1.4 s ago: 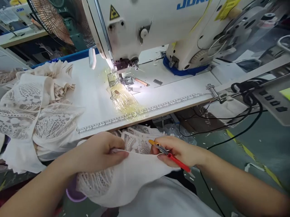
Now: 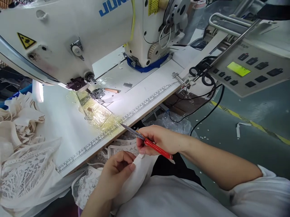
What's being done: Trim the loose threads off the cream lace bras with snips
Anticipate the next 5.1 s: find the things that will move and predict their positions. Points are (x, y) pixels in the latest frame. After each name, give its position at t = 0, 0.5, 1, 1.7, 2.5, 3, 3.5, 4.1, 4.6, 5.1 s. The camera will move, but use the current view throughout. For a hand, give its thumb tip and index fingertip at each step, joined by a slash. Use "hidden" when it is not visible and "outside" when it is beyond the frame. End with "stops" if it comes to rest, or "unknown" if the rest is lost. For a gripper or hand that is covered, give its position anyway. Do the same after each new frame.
red and orange handled scissors: (145, 140) (137, 145) (160, 148) (153, 165) (153, 153) hidden hidden (130, 178) (140, 180) (150, 167)
cream lace bra: (122, 172) (121, 173) (119, 175) (117, 176) (116, 176) (123, 171) (119, 180) (112, 189) (106, 200) (115, 194)
left hand: (136, 163)/(132, 169) (134, 161)/(134, 158) (125, 159)/(126, 161) (127, 158)/(124, 163) (132, 162)/(131, 167) (117, 169)/(122, 165) (112, 188)/(115, 190) (96, 199)/(104, 196) (83, 204)/(85, 206) (102, 182)/(98, 176)
right hand: (140, 154)/(143, 148) (142, 154)/(142, 148) (159, 164)/(159, 152) (148, 179)/(158, 167) (139, 160)/(143, 152) unknown

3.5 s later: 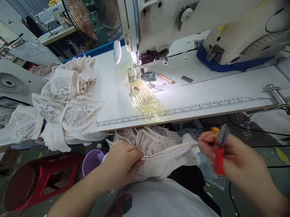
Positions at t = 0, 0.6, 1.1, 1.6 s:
red and orange handled scissors: hidden (163, 162) (173, 169) (187, 165)
cream lace bra: (150, 157) (142, 159) (136, 165) (143, 165)
left hand: (142, 159)/(142, 162) (128, 159)/(131, 160) (121, 155)/(122, 158) (141, 149)/(142, 142)

